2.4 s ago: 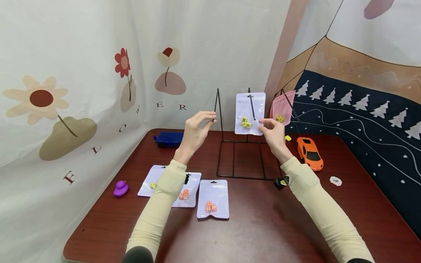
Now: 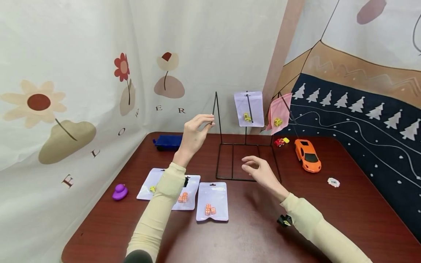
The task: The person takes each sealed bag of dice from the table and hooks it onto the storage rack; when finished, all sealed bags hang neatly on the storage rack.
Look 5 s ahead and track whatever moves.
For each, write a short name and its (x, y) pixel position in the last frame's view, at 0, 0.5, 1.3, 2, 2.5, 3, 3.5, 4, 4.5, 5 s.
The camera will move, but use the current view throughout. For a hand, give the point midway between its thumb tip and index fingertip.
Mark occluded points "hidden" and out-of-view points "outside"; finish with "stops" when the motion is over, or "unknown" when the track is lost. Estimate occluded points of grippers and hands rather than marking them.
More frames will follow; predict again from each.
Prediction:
lavender bag of orange dice: (212, 202) (212, 202) (212, 202) (210, 202) (208, 202) (205, 202) (207, 201) (219, 199) (225, 193) (228, 184)
right hand: (237, 164) (230, 184) (221, 208) (218, 207) (216, 207) (213, 207) (214, 207) (222, 200) (228, 196) (232, 188)

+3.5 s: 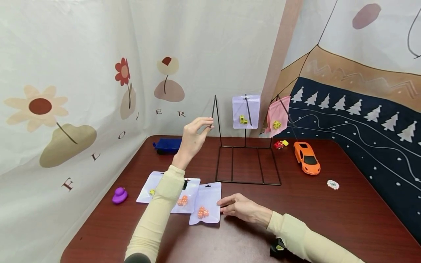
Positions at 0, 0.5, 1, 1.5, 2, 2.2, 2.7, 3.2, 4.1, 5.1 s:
lavender bag of orange dice: (207, 204) (219, 201) (224, 195) (228, 186) (232, 174) (233, 172) (244, 156) (252, 149) (251, 145) (249, 140)
right hand: (214, 209) (222, 203) (228, 198) (232, 190) (238, 181) (240, 179) (251, 165) (259, 156) (257, 151) (256, 145)

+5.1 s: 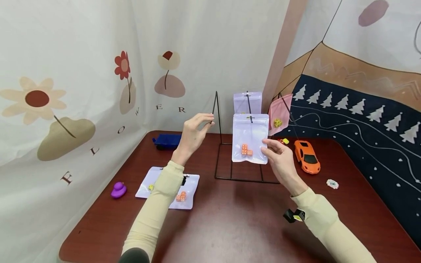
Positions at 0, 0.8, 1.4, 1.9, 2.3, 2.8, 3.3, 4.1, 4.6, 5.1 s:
lavender bag of orange dice: (250, 138) (250, 135) (249, 131) (248, 129) (248, 127) (247, 122) (248, 116) (248, 113) (248, 110) (248, 110)
right hand: (256, 144) (255, 140) (254, 136) (253, 134) (252, 133) (252, 127) (252, 121) (254, 118) (271, 121) (289, 124)

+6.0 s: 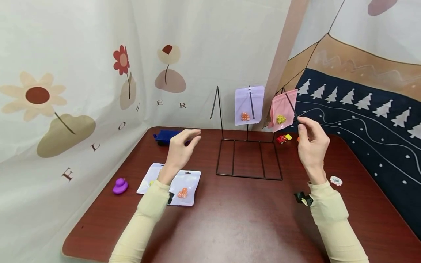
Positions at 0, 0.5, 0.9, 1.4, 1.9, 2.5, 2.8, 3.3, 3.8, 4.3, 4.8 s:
lavender bag of yellow dice: (152, 178) (152, 178) (152, 178) (152, 178) (161, 176) (161, 179) (161, 178) (159, 176) (162, 167) (180, 155) (204, 142)
left hand: (195, 134) (163, 157) (142, 169) (137, 178) (136, 182) (138, 185) (139, 185) (135, 181) (138, 173) (154, 164) (176, 153)

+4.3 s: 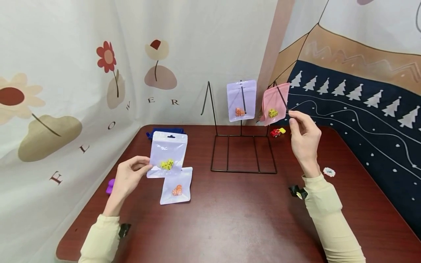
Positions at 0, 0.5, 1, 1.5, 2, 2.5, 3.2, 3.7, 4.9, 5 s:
lavender bag of yellow dice: (168, 155) (190, 140) (198, 134) (201, 131) (202, 125) (205, 120) (207, 114) (207, 109) (210, 105) (209, 105)
left hand: (145, 164) (166, 152) (176, 145) (180, 141) (182, 134) (185, 129) (188, 123) (188, 118) (192, 113) (192, 114)

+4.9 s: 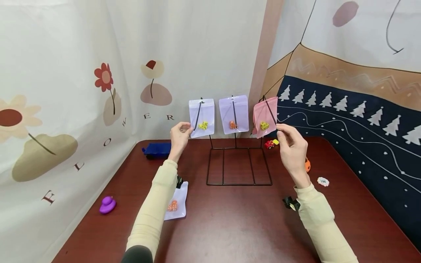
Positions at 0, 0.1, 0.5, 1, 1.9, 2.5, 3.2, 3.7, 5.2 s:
lavender bag of orange dice: (175, 200) (175, 200) (175, 200) (175, 200) (175, 200) (175, 200) (176, 201) (179, 200) (184, 189)
left hand: (186, 126) (186, 127) (181, 132) (177, 147) (156, 183) (154, 204) (159, 205) (162, 204) (167, 196)

